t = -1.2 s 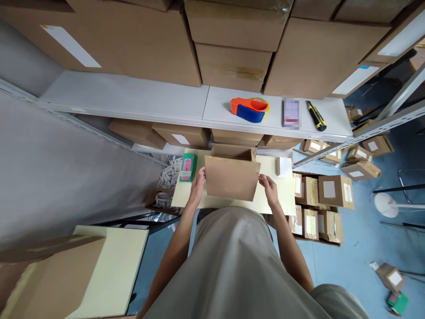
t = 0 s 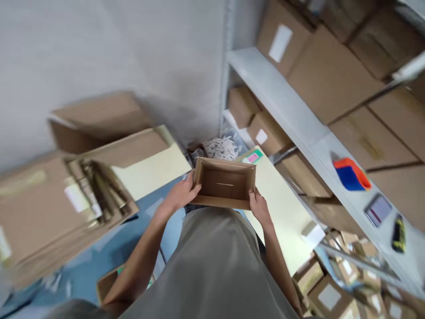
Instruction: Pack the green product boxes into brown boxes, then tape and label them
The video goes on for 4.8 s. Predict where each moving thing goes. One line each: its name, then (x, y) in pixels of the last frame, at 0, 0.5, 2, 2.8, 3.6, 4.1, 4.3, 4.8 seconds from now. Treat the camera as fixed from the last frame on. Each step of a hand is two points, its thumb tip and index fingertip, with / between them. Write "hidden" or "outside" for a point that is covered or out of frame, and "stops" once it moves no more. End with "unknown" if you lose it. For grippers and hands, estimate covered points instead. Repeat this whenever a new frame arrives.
small open brown cardboard box: (224, 183) (119, 177) (109, 169) (109, 169) (109, 169) (109, 169) (110, 170) (145, 165)
small crumpled paper wad: hidden hidden hidden (160, 167) (160, 167) (160, 167) (160, 167) (183, 172)
large crumpled white paper piece: hidden hidden (114, 142) (114, 142) (70, 124) (43, 169) (43, 169) (105, 167)
left hand: (199, 184)/(195, 173) (87, 196)/(86, 190) (83, 166)/(83, 157) (83, 165)/(85, 158) (81, 164)/(85, 158) (72, 175)/(51, 169) (81, 183)/(68, 180) (105, 171)/(106, 170)
right hand: (250, 190)/(246, 187) (159, 163)/(162, 164) unknown

